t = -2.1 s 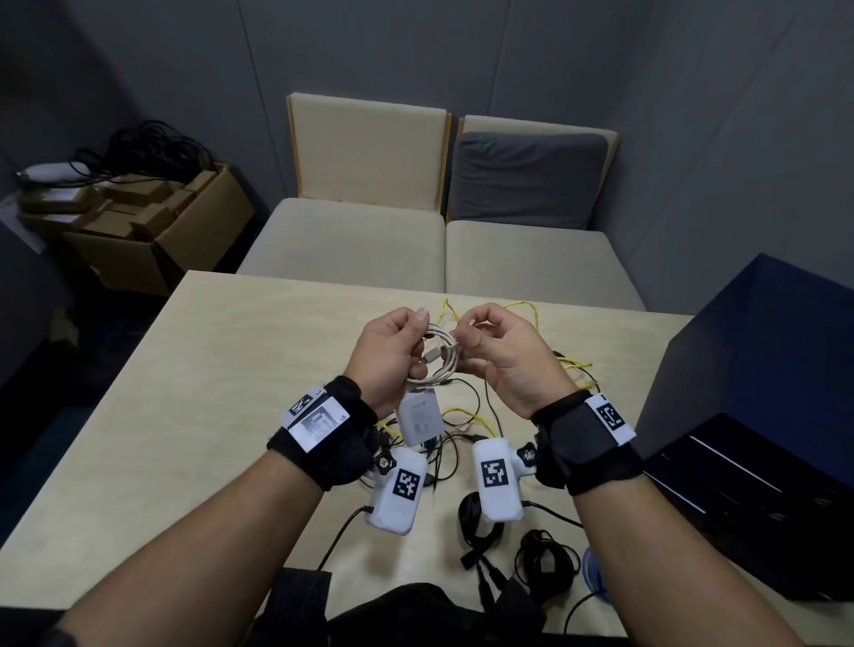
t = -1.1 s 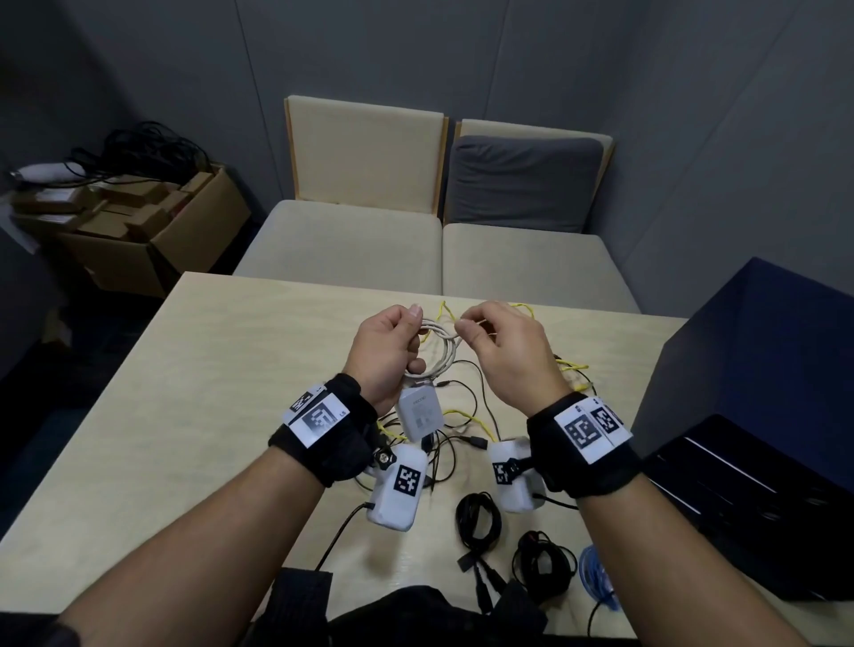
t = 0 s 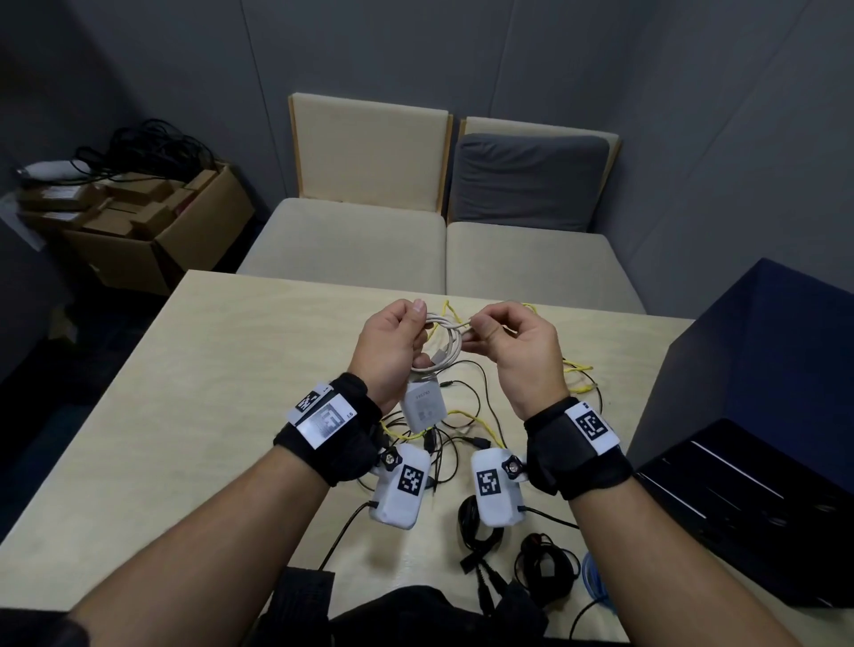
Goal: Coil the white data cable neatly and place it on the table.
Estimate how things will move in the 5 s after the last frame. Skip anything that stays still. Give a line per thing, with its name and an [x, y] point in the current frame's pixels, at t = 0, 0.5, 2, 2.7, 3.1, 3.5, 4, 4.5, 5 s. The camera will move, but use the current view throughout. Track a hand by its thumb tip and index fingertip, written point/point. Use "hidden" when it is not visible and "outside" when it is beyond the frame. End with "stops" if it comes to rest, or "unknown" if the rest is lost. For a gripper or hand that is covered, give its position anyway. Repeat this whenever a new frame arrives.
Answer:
white data cable with charger plug: [432, 365] [433, 368] [434, 362] [444, 361] [438, 360] [434, 363] [426, 346] [436, 341] [452, 341]
left hand: [420, 302]/[426, 327] [416, 306]/[424, 325] [417, 302]/[425, 325] [448, 310]/[439, 328] [447, 323]/[429, 334] [433, 315]/[436, 333] [412, 308]/[418, 299] [419, 308]/[430, 293] [441, 322]/[451, 292]
right hand: [475, 319]/[476, 323] [467, 324]/[464, 330] [446, 316]/[468, 328] [464, 319]/[446, 352] [444, 319]/[449, 292] [510, 290]/[504, 300] [497, 338]/[488, 337] [442, 341]/[437, 350] [460, 338]/[460, 321]

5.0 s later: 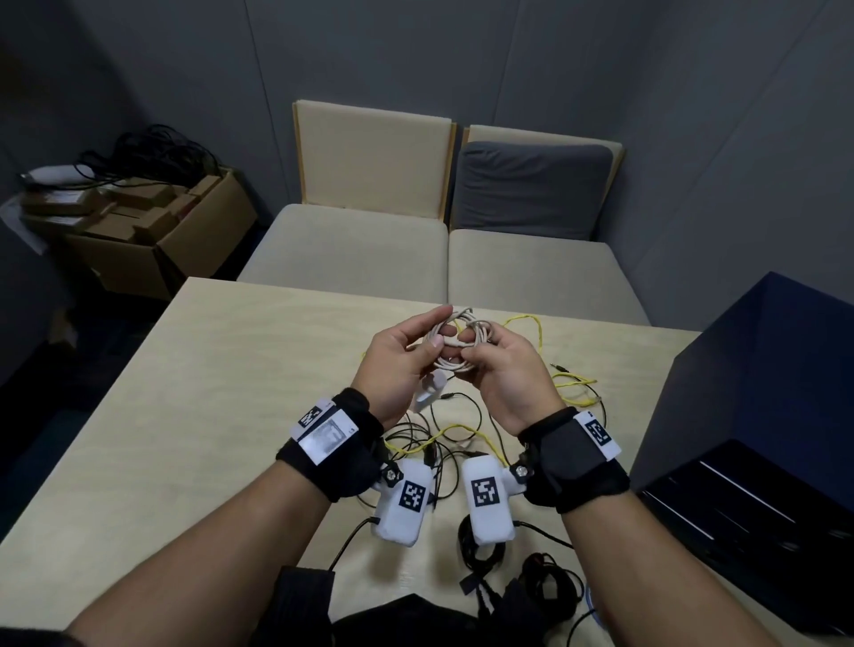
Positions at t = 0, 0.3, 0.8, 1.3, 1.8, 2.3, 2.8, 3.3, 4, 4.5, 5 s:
white data cable with charger plug: [454, 358] [460, 364] [447, 379] [433, 381] [442, 392] [416, 443] [381, 471] [394, 498] [391, 552] [401, 550] [403, 550]
left hand: [443, 338]/[453, 307] [450, 346]/[458, 307] [448, 333]/[452, 310] [442, 350]/[441, 338] [450, 356]/[454, 348] [417, 386]/[436, 384] [378, 408]/[392, 407] [380, 487]/[380, 488] [379, 559]/[373, 545] [377, 549]/[385, 528] [374, 541]/[389, 522]
right hand: [462, 354]/[462, 338] [455, 349]/[460, 340] [450, 347]/[434, 325] [476, 330]/[482, 331] [460, 344]/[448, 345] [423, 429]/[376, 427] [402, 421]/[360, 435] [378, 510]/[401, 473] [388, 573]/[401, 523] [432, 561]/[437, 542] [442, 570]/[435, 561]

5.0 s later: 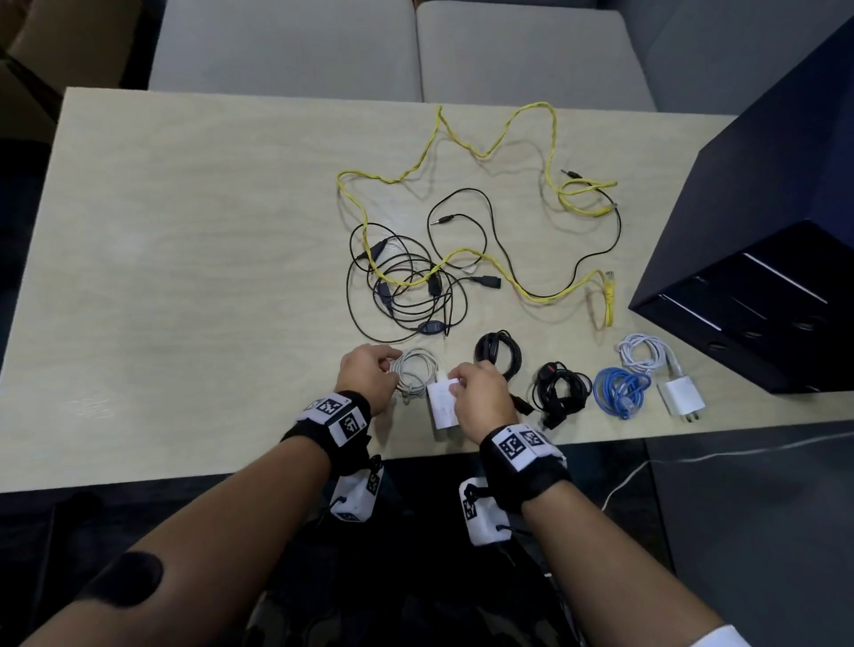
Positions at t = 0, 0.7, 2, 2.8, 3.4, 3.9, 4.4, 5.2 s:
white data cable with charger plug: [419, 376] [422, 373] [415, 363] [409, 370] [401, 383] [388, 398] [410, 372] [458, 306]
left hand: [389, 371]/[400, 354] [400, 341]/[407, 336] [405, 359]/[404, 326] [373, 365]/[384, 359] [397, 357]/[377, 357] [390, 386]/[395, 367] [392, 353]/[405, 345] [450, 288]/[451, 234]
right hand: [460, 388]/[452, 381] [444, 390]/[457, 374] [444, 419]/[454, 382] [451, 384]/[446, 349] [424, 387]/[435, 346] [395, 376]/[396, 373] [411, 368]/[417, 372] [464, 317]/[478, 289]

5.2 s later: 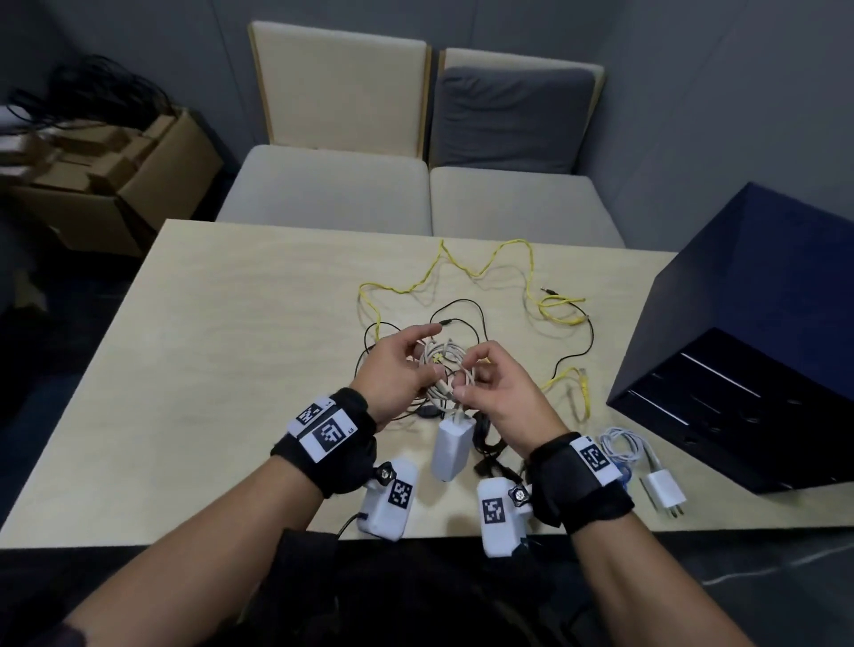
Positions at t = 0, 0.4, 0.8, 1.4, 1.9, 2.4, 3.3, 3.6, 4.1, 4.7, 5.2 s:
white data cable with charger plug: [447, 382] [460, 366] [467, 350] [467, 340] [474, 340] [476, 339] [464, 342] [466, 343] [471, 314] [454, 311] [450, 378]
left hand: [442, 368]/[443, 327] [453, 346]/[456, 320] [468, 359]/[473, 325] [466, 341]/[466, 302] [472, 332]/[460, 301] [472, 328]/[463, 299] [454, 332]/[458, 314] [442, 336]/[440, 309] [508, 350]/[479, 281] [474, 322]/[454, 301] [456, 323]/[463, 332]
right hand: [452, 390]/[462, 368] [458, 382]/[457, 378] [492, 366]/[483, 370] [479, 349]/[486, 322] [482, 350]/[488, 339] [482, 348]/[491, 333] [459, 344]/[468, 331] [479, 346]/[478, 339] [479, 332]/[481, 332] [503, 347]/[502, 354] [456, 366]/[457, 362]

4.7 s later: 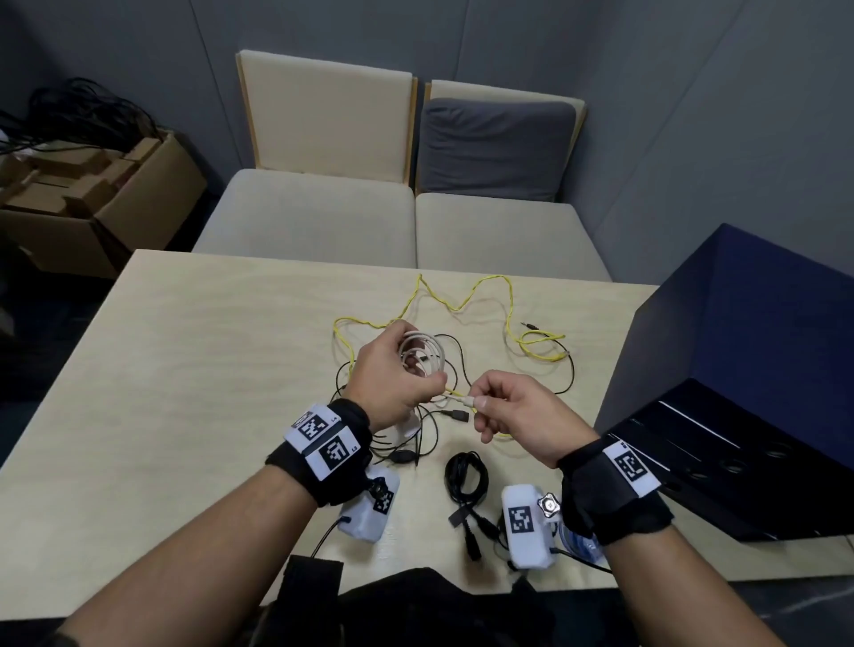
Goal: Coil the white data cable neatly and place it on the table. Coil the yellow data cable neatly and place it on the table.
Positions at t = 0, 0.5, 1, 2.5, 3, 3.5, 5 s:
white data cable with charger plug: [423, 360] [419, 430] [347, 466] [391, 505] stops
yellow data cable: [456, 311] [456, 311] [456, 311] [456, 311] [456, 311] [453, 310] [476, 310]
left hand: [442, 375]/[422, 352] [425, 373]/[434, 380] [350, 437]/[345, 428] [391, 367]/[396, 358] [411, 357]/[409, 348] [350, 369]/[341, 358] [417, 340]/[444, 316]
right hand: [474, 399]/[472, 408] [425, 417]/[427, 413] [353, 455]/[358, 446] [498, 391]/[505, 397] [482, 371]/[487, 370] [426, 392]/[425, 386] [476, 369]/[459, 378]

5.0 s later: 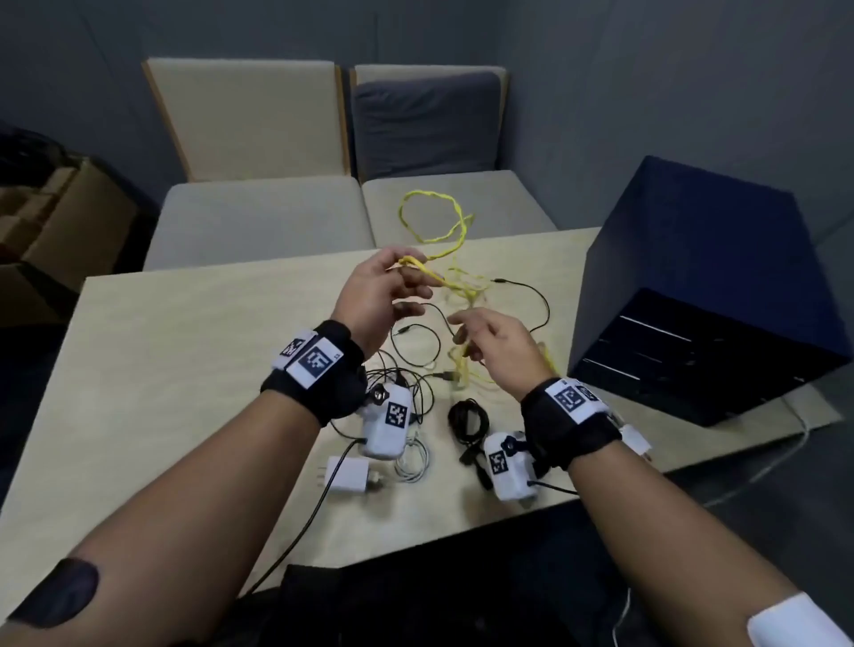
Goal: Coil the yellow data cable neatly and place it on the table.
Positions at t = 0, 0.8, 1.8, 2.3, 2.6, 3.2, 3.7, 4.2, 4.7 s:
yellow data cable: [447, 267] [471, 264] [512, 235] [434, 246] [484, 270] [518, 279] [484, 311] [454, 305] [456, 327]
left hand: [403, 294]/[423, 265] [474, 286]/[462, 243] [474, 230]/[493, 223] [476, 291]/[474, 285] [501, 340]/[513, 335] [444, 239]/[406, 238] [411, 213]/[428, 250] [471, 269]/[480, 271] [397, 235]/[404, 275]
right hand: [460, 311]/[446, 324] [542, 264]/[537, 284] [585, 275]/[566, 258] [568, 238]/[522, 234] [522, 207]/[509, 216] [586, 209]/[548, 217] [546, 237]/[545, 221] [478, 291]/[472, 278] [483, 298]/[482, 289]

